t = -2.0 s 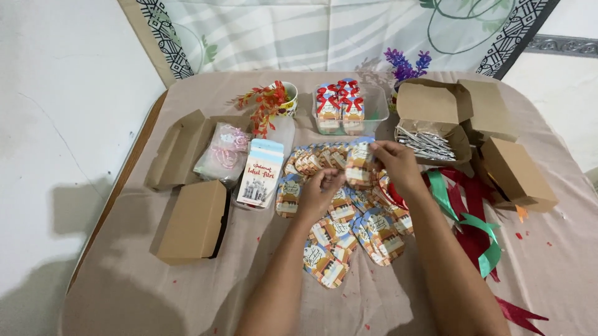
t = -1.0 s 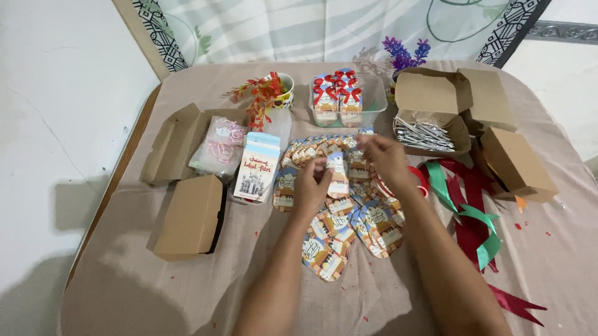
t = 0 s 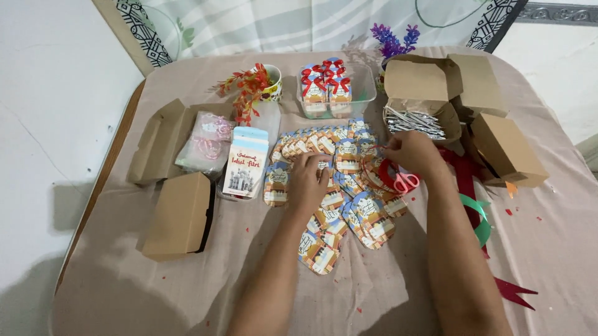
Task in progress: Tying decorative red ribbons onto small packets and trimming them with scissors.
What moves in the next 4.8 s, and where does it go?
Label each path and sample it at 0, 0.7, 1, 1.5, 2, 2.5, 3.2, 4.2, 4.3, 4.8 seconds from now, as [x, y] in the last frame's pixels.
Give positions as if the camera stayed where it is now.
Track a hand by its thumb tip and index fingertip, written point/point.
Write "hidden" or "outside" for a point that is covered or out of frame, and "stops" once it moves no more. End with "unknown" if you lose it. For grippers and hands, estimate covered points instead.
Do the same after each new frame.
thin red ribbon on a roll: [385, 163] [348, 170] [339, 164] [331, 156] [326, 159] [340, 168] [357, 178] [363, 178] stops
small pink-handled scissors: [404, 180] [404, 180] [404, 180] [404, 180] [404, 180] [404, 180] [404, 180] [406, 179] [402, 173] [389, 160]
left hand: [324, 167]/[329, 159] [342, 167]/[345, 168] [340, 169]/[346, 173] [345, 166]/[339, 162] [320, 153]/[322, 158] [330, 157]/[313, 136] [340, 175]/[339, 174] [344, 177]/[349, 170] [344, 177]/[350, 171] [349, 170]/[350, 168]
right hand: [383, 155]/[389, 155] [340, 162]/[334, 157] [337, 161]/[327, 157] [336, 161]/[329, 140] [340, 172]/[330, 150] [355, 172]/[349, 155] [395, 171]/[404, 165] [403, 181]/[398, 176] [401, 176]/[400, 169] [388, 159]/[381, 142]

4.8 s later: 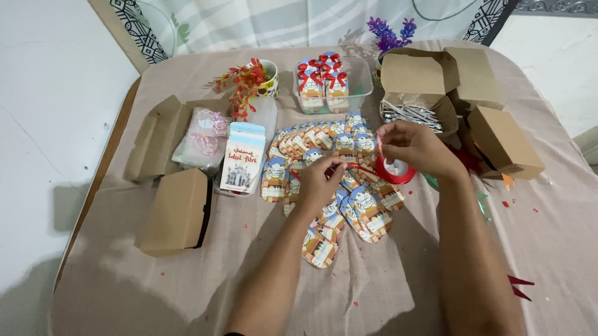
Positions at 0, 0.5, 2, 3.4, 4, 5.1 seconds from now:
thin red ribbon on a roll: [355, 167] [352, 167] [342, 165] [349, 165] stops
small pink-handled scissors: [381, 152] [375, 166] [355, 132] [360, 178] stops
right hand: [383, 153]/[376, 136] [380, 174]/[372, 164] [351, 131]/[351, 132] [363, 178]/[351, 184] [362, 179]/[353, 182] [364, 179]/[357, 183]

